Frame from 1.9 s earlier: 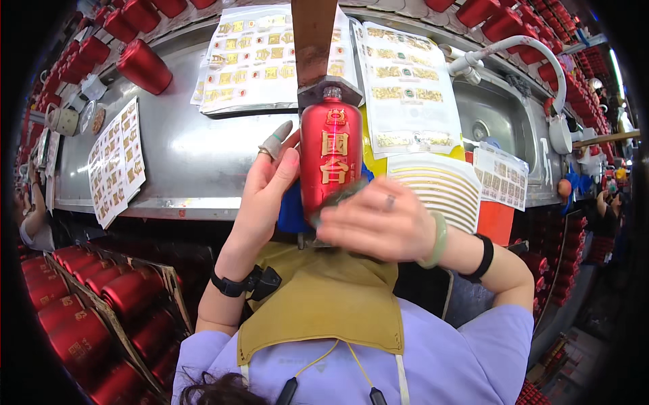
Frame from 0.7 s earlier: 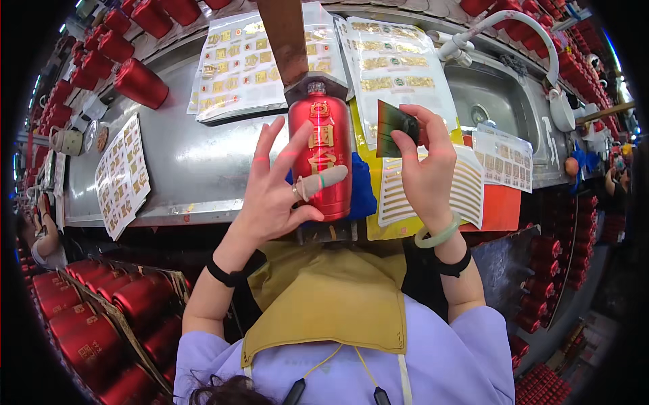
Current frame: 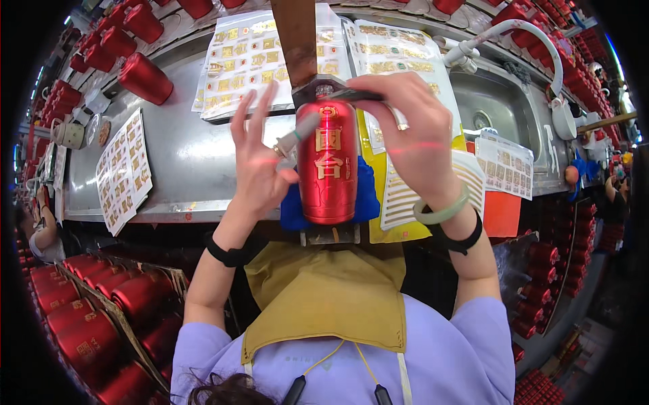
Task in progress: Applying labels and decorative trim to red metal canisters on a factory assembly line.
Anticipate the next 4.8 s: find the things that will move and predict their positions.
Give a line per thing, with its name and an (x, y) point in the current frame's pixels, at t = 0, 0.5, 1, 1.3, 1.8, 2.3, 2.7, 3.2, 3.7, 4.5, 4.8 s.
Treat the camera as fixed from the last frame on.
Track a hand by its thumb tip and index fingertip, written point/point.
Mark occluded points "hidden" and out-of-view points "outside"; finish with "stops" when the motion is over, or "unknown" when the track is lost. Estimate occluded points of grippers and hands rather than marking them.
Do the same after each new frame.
dark green squeegee card: (355, 95) (424, 128) (465, 153) (457, 134) hidden hidden hidden (392, 196) stops
gold dragon decal with green emblem: (438, 136) (438, 136) (438, 136) (438, 136) (414, 138) (444, 128) (382, 170) (327, 216) (326, 209) stops
left hand: (305, 178)/(306, 120) (218, 189)/(260, 110) (303, 181)/(309, 112) (254, 186)/(278, 117) (244, 192)/(270, 132) (212, 180)/(252, 126) (327, 128)/(353, 116) (298, 186)/(294, 162) (289, 178)/(290, 162) (301, 186)/(295, 163) (301, 186)/(295, 163)
right hand: (370, 108)/(358, 85) (343, 122)/(334, 114) (432, 153)/(455, 157) (440, 140)/(452, 139) (425, 128)/(443, 119) (463, 118)/(471, 113) (379, 140)/(391, 139) (364, 196)/(372, 192) (358, 187)/(358, 188) stops

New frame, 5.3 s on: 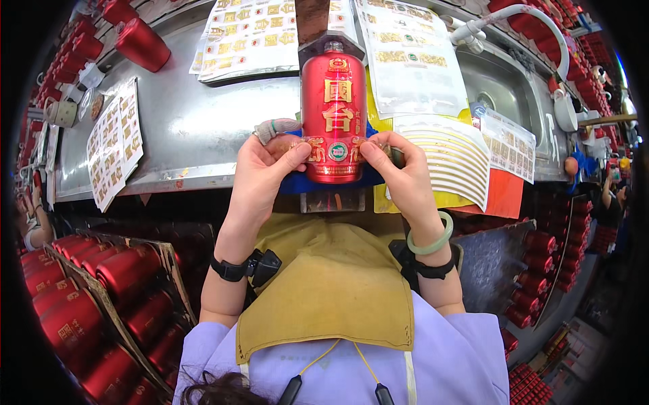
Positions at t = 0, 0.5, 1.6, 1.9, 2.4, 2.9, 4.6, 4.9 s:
dark green squeegee card: (396, 156) (396, 157) (397, 157) (397, 156) (414, 148) (404, 155) (383, 157) (366, 158)
gold dragon decal with green emblem: (338, 152) (337, 152) (337, 151) (338, 152) (339, 151) (338, 152) (324, 151) (318, 150)
left hand: (303, 145)/(297, 123) (303, 146)/(297, 124) (304, 146)/(298, 124) (304, 146)/(298, 123) (305, 145)/(297, 123) (290, 161)/(274, 126) (338, 178)/(350, 140) (330, 168)/(306, 114)
right hand: (363, 146)/(360, 150) (362, 147)/(359, 151) (363, 146)/(360, 150) (363, 146)/(361, 151) (399, 134)/(416, 116) (387, 159)/(391, 132) (375, 138)/(378, 113) (365, 145)/(367, 122)

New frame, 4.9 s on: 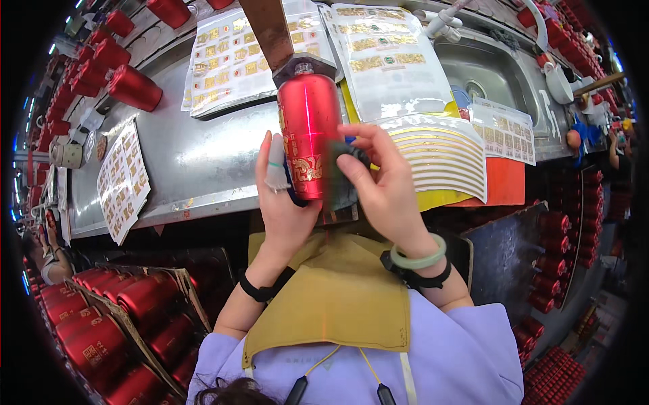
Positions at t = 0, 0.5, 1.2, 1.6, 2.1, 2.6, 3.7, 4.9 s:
dark green squeegee card: (347, 170) (386, 156) (365, 167) (354, 170) (377, 108) hidden (307, 204) hidden
gold dragon decal with green emblem: (305, 168) (327, 166) (337, 163) (328, 165) (328, 159) (323, 163) (325, 167) (304, 165)
left hand: (321, 183)/(287, 137) (325, 186)/(290, 132) (328, 155)/(290, 114) (321, 157)/(290, 113) (328, 187)/(327, 148) (327, 189)/(271, 135) (321, 191)/(274, 136) (309, 185)/(277, 148)
right hand: (344, 157)/(343, 135) (385, 143)/(387, 129) (366, 154)/(362, 142) (353, 154)/(349, 140) (380, 116)/(385, 86) (348, 120)/(337, 110) (336, 210)/(326, 208) (323, 211)/(314, 210)

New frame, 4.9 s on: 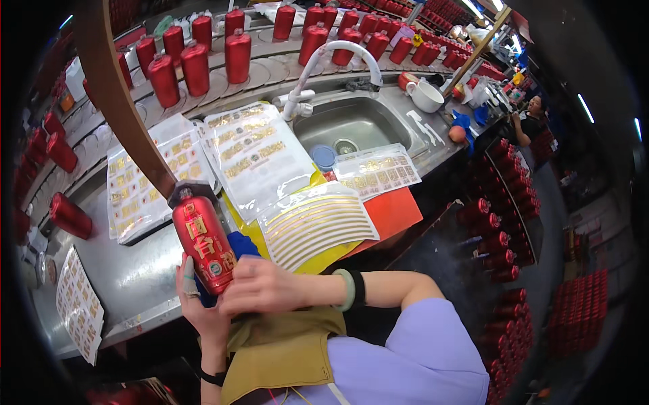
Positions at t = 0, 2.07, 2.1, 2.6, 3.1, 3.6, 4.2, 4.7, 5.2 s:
dark green squeegee card: hidden (222, 216) (224, 215) (225, 241) (222, 260) (233, 305) (229, 267) hidden hidden
gold dragon decal with green emblem: (214, 268) (214, 272) (208, 270) (198, 264) (213, 267) (228, 260) (217, 262) (226, 261) (230, 259)
thin gold trim strip: hidden hidden hidden hidden hidden hidden hidden (293, 210) (292, 195)
left hand: (223, 283)/(189, 259) (217, 287)/(210, 253) (216, 287)/(211, 253) (225, 279)/(220, 249) (233, 278)/(194, 248) (232, 283)/(189, 252) (226, 281)/(193, 254) (226, 283)/(206, 256) (231, 282)/(192, 256)
right hand: (235, 300)/(227, 301) (236, 219)/(232, 206) (234, 220)/(228, 207) (237, 244)/(230, 238) (244, 264)/(232, 265) (257, 296)/(240, 297) (235, 272)/(227, 261) (290, 205)/(302, 187) (306, 185)/(307, 182)

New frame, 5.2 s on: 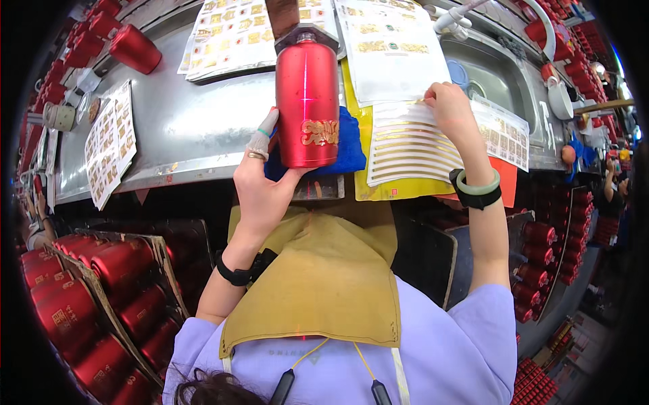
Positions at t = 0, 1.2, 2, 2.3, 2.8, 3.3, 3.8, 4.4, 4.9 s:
dark green squeegee card: hidden (362, 167) (363, 167) (365, 168) (369, 169) (382, 164) stops
gold dragon decal with green emblem: (320, 133) (320, 132) (319, 132) (319, 132) (321, 133) (318, 132) (321, 134) (317, 135) (294, 136)
thin gold trim strip: (409, 102) (317, 162) (318, 163) (314, 164) (322, 163) (331, 161) (328, 162) (327, 162) (319, 164)
right hand: (428, 100)/(430, 98) (333, 163)/(342, 164) (333, 164)/(340, 163) (333, 165)/(340, 164) (334, 164)/(341, 162) (348, 161)/(354, 159) stops

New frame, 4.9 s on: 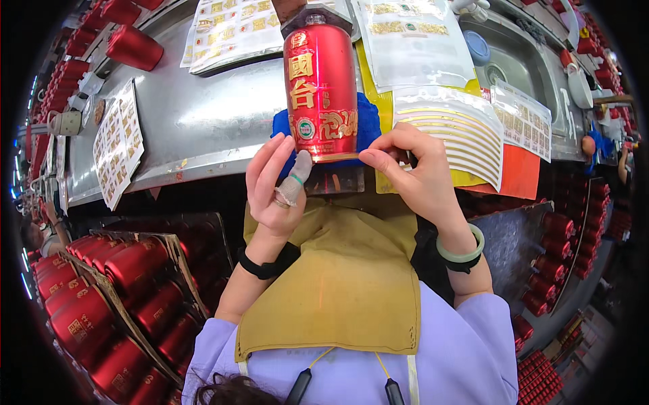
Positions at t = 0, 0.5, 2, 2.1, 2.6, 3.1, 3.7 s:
dark green squeegee card: (406, 159) (403, 159) (402, 155) (401, 157) (395, 157) (379, 151) (378, 148)
gold dragon decal with green emblem: (308, 128) (317, 125) (296, 121) (293, 122) (319, 121) (343, 120) (344, 121)
thin gold trim strip: (337, 157) (334, 158) (344, 155) (338, 157) (341, 156) (320, 159) (324, 158)
left hand: (299, 158)/(308, 152) (302, 151)/(295, 139) (326, 158)/(329, 146) (314, 155)/(311, 138) (314, 158)/(326, 147) (303, 156)/(295, 138) (301, 158)/(292, 137)
right hand: (364, 157)/(372, 154) (359, 159)/(368, 156) (360, 154)/(370, 152) (357, 155)/(368, 152) (350, 155)/(362, 153) (336, 152)/(355, 149) (335, 150)/(357, 148)

